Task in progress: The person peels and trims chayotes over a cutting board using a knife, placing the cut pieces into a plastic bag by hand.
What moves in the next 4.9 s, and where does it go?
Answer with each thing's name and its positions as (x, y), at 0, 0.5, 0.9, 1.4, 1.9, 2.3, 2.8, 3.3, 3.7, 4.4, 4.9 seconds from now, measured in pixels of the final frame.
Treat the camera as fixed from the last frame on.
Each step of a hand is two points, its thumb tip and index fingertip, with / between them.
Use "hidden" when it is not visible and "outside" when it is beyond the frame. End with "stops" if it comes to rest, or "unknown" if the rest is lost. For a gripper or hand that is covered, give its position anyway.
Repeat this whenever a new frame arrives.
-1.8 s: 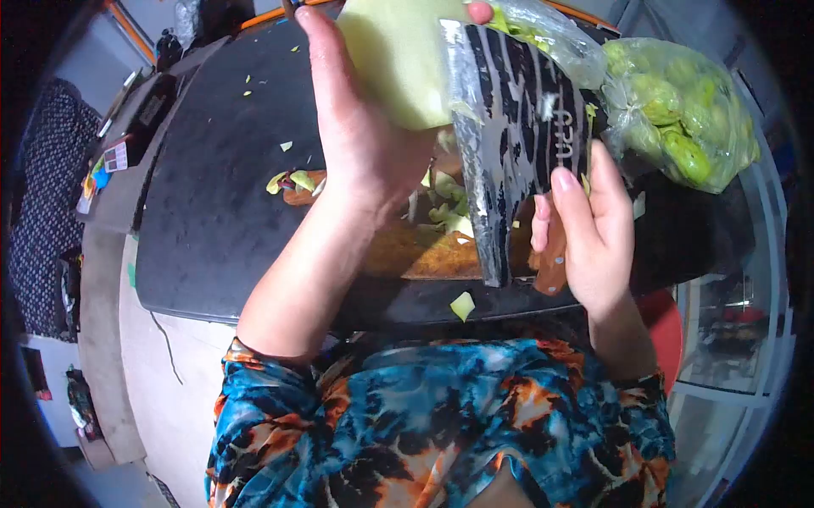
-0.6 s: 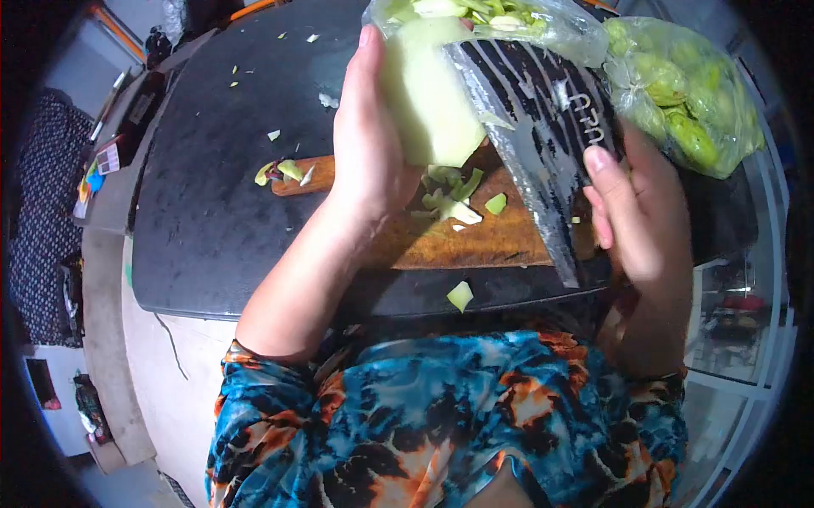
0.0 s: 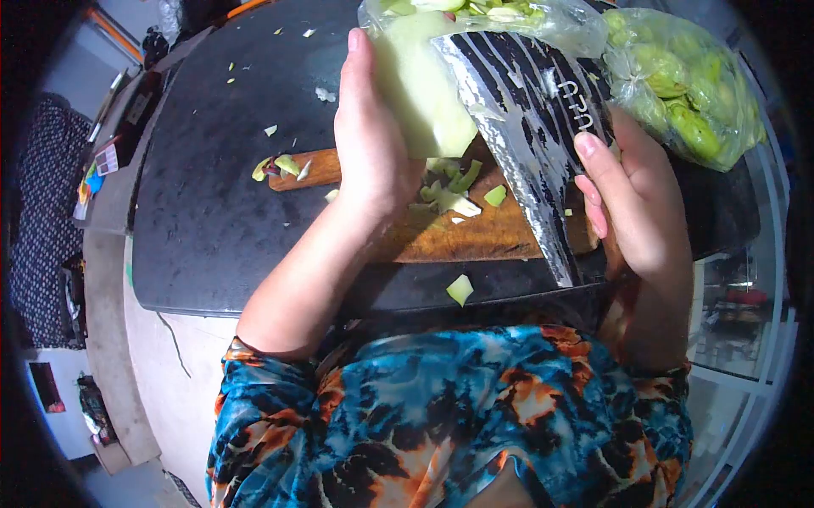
peeled pale green chayote: (424, 84) (406, 85) (386, 64) (329, 50) (329, 57) (334, 53) (345, 50) (334, 40) (329, 38) (423, 85) (462, 147)
black cleaver with wooden handle: (537, 127) (507, 132) (538, 109) (451, 122) (420, 132) (370, 132) (368, 132) (348, 135) (352, 134) (580, 112) (585, 141)
left hand: (343, 36)/(419, 25) (332, 59)/(399, 28) (299, 37)/(379, 1) (229, 61)/outside (228, 69)/outside (226, 79)/outside (243, 62)/outside (211, 89)/outside (216, 62)/outside (367, 12)/(466, 41) (463, 117)/(445, 96)
right hand: (583, 137)/(564, 126) (552, 131)/(533, 115) (596, 110)/(578, 117) (534, 253)/(504, 201) (495, 265)/(471, 170) (457, 246)/(423, 147) (443, 238)/(414, 145) (423, 251)/(386, 161) (422, 244)/(386, 158) (656, 164)/(635, 112) (623, 166)/(619, 157)

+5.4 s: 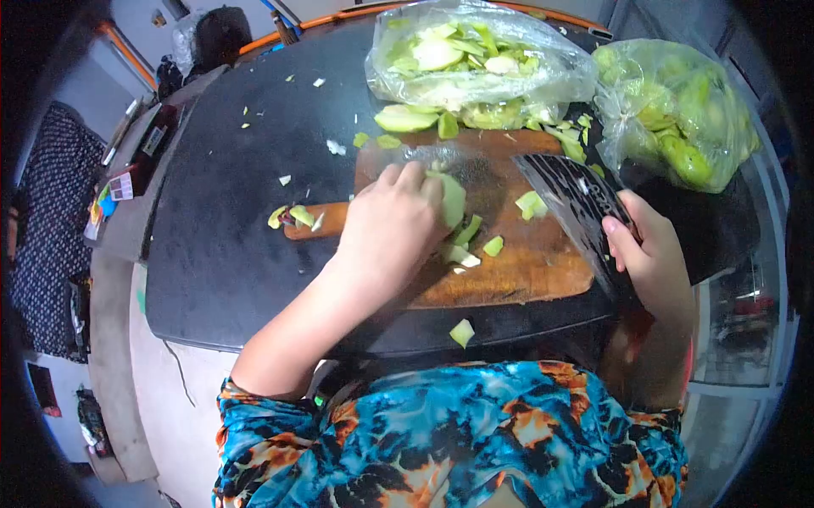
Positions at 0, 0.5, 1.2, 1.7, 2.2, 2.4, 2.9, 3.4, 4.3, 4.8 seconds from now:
peeled pale green chayote: (446, 201) (442, 192) (447, 183) (457, 166) (448, 54) (456, 66) (458, 95) (447, 87) (433, 69) (437, 78)
black cleaver with wooden handle: (580, 210) (563, 203) (546, 213) (556, 190) (501, 130) (509, 134) (526, 152) (535, 98) (527, 113) (525, 120)
left hand: (437, 219)/(430, 199) (442, 210)/(418, 173) (472, 203)/(463, 158) (460, 135)/(469, 127) (402, 31)/(441, 40) (411, 32)/(466, 40) (439, 46)/(471, 44) (402, 27)/(456, 30) (373, 24)/(419, 2) (381, 28)/(425, 7)
right hand: (611, 221)/(608, 212) (604, 223)/(593, 216) (591, 229)/(583, 203) (598, 179)/(579, 171) (540, 120)/(526, 122) (540, 124)/(524, 126) (550, 133)/(529, 133) (576, 127)/(568, 97) (563, 130)/(555, 92) (554, 137)/(546, 112)

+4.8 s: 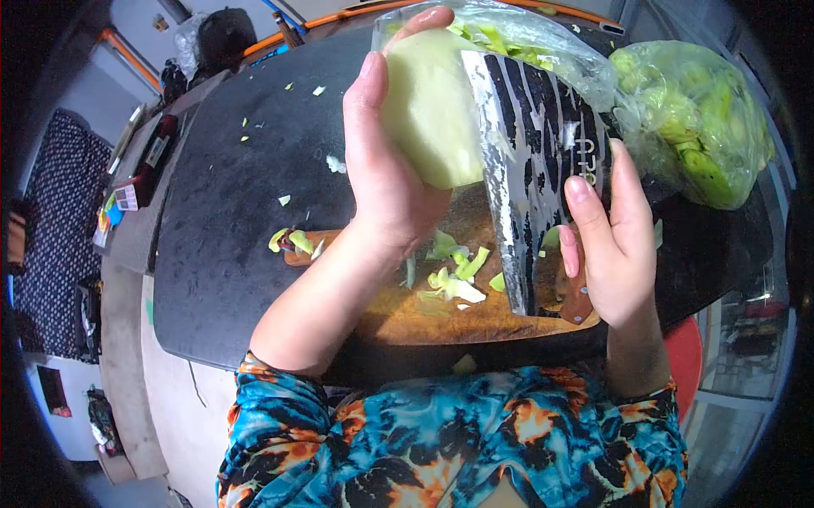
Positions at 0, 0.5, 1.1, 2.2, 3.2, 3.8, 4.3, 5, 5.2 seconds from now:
peeled pale green chayote: (435, 109) (427, 115) (432, 120) (447, 136) (465, 139) (469, 146) (485, 149) (474, 127) (407, 93)
black cleaver with wooden handle: (539, 159) (530, 167) (533, 171) (538, 191) (553, 190) (571, 197) (616, 185) (610, 171) (586, 164)
left hand: (361, 53)/(419, 18) (350, 76)/(417, 20) (353, 70)/(415, 21) (387, 83)/(443, 42) (407, 70)/(482, 43) (402, 63)/(497, 39) (439, 47)/(529, 61) (381, 52)/(480, 27) (292, 62)/outside
right hand: (572, 182)/(565, 147) (573, 172)/(548, 148) (576, 177)/(554, 148) (576, 193)/(553, 164) (584, 204)/(566, 168) (599, 229)/(594, 182) (647, 235)/(657, 214) (637, 251)/(636, 190) (608, 257)/(623, 163)

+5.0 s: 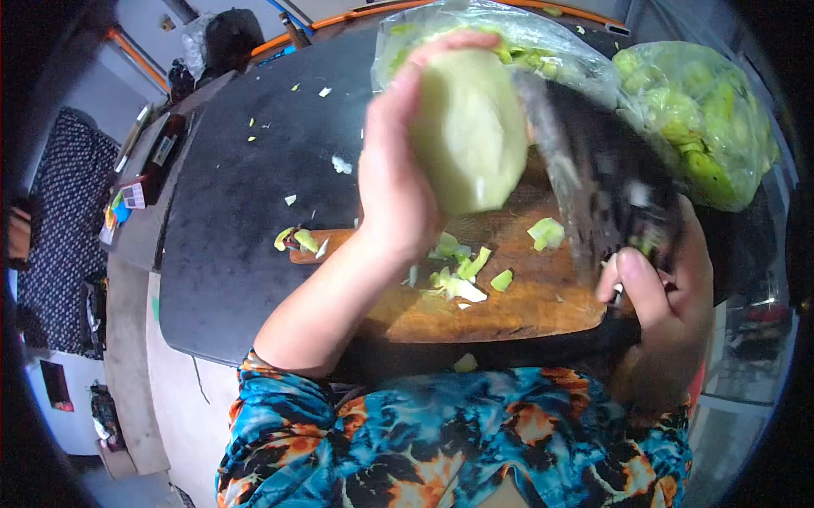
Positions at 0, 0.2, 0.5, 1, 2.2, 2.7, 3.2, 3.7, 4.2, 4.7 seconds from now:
peeled pale green chayote: (468, 130) (404, 97) (370, 110) (416, 102) (603, 132) (593, 145) (597, 162) (636, 150) (658, 162) (668, 165)
black cleaver with wooden handle: (605, 171) (580, 164) (519, 160) (553, 148) (464, 79) (514, 113) (527, 125) (533, 110) (561, 145) (571, 160)
left hand: (378, 59)/(474, 32) (294, 69)/(367, 4) (212, 89)/outside (325, 61)/(402, 29) (392, 45)/(414, 46) (462, 114)/(427, 124) (476, 136)/(457, 121) (475, 114)/(443, 108) (516, 145)/(478, 145) (536, 163)/(502, 169)
right hand: (632, 251)/(631, 190) (602, 257)/(617, 164) (551, 257)/(557, 162) (622, 172)/(572, 157) (659, 126)/(603, 92) (658, 123)/(603, 78) (675, 103)/(600, 67) (713, 148)/(651, 79) (731, 164)/(671, 85) (738, 172)/(684, 93)

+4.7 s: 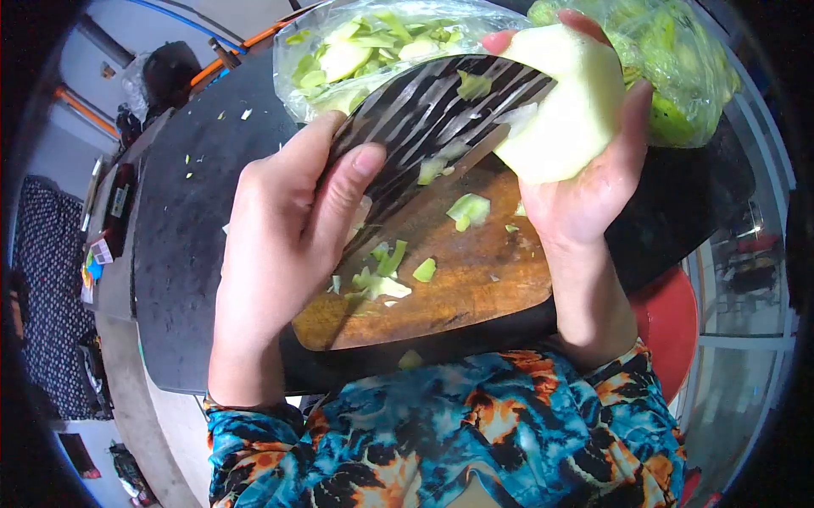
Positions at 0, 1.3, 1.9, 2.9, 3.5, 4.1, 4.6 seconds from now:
peeled pale green chayote: (567, 104) (588, 110) (602, 114) (539, 109) (424, 128) (399, 167) (401, 183)
black cleaver with wooden handle: (426, 133) (452, 149) (472, 157) (419, 145) (323, 255) stops
left hand: (376, 151)/(351, 166) (404, 155)/(404, 166) (426, 157)/(435, 167) (368, 144)/(370, 159) (333, 154)/(324, 137) (367, 181)/(391, 105) (372, 193)/(399, 119)
right hand: (675, 89)/(568, 8) (685, 90)/(594, 10) (708, 118)/(626, 22) (620, 55)/(516, 15) (445, 144)/(412, 96) (427, 188)/(410, 105) (433, 186)/(407, 120)

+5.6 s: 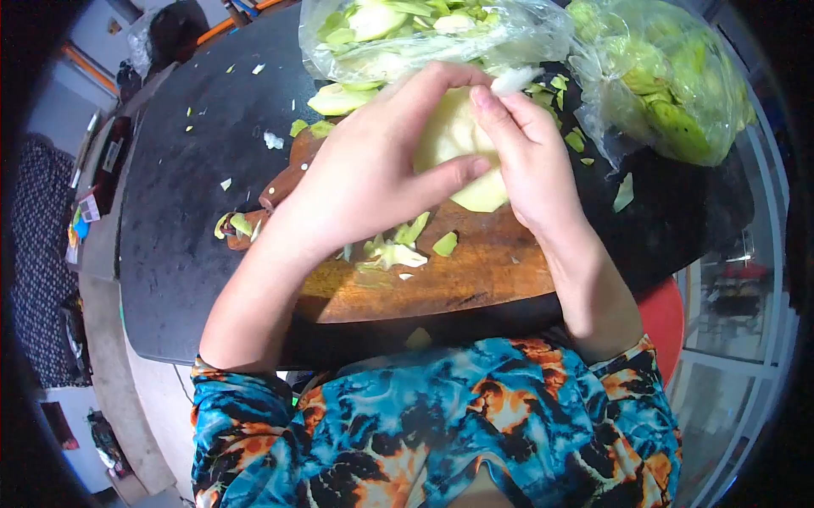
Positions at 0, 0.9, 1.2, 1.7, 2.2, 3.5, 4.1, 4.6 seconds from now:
peeled pale green chayote: (460, 145) (438, 137) (442, 141) (443, 149) (433, 118) (445, 161) (453, 103) (446, 135)
left hand: (469, 162)/(474, 85) (417, 135)/(417, 99) (438, 128)/(433, 101) (461, 147)/(432, 107) (424, 121)/(419, 91) (449, 131)/(444, 98) (374, 84)/(378, 70) (417, 110)/(410, 84)
right hand: (469, 103)/(448, 97) (449, 149)/(442, 96) (453, 147)/(446, 90) (433, 176)/(436, 102) (476, 107)/(460, 76) (470, 121)/(446, 121) (483, 106)/(471, 80) (439, 137)/(429, 108)

